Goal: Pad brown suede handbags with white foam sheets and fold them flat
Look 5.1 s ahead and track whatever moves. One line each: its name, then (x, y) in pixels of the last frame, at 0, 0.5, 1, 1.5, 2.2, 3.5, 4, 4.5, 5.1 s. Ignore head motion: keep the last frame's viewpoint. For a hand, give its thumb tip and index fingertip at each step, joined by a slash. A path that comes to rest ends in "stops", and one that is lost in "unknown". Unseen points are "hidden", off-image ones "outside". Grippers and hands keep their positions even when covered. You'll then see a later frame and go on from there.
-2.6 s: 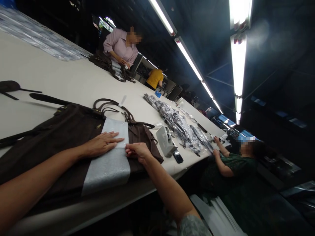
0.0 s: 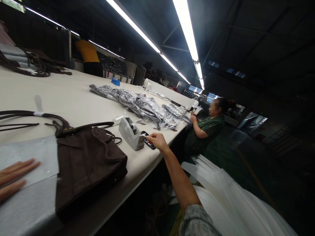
white foam sheet: hidden (9, 207) (29, 199) (37, 194) (32, 198) hidden hidden (17, 205) (23, 201)
piece of clear tape: (145, 136) (143, 146) outside (20, 189) hidden hidden hidden hidden hidden
piece of clear tape: hidden hidden hidden hidden hidden hidden (144, 138) (135, 149) outside
right hand: (146, 137)/(148, 140) (141, 145)/(142, 149) outside/(12, 180) (23, 185)/(23, 191) unknown

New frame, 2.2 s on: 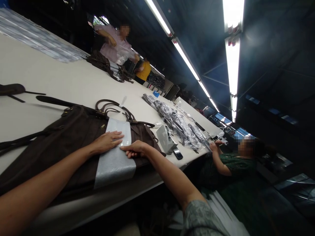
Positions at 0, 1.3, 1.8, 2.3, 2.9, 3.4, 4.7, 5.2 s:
piece of clear tape: hidden hidden (178, 146) (172, 150) (111, 142) (111, 146) hidden hidden

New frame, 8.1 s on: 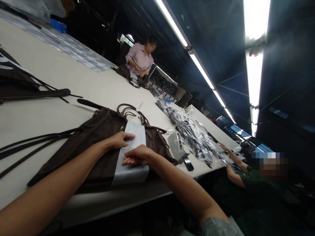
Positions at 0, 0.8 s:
right hand: (123, 156)/(125, 159) (135, 166)/(125, 164)

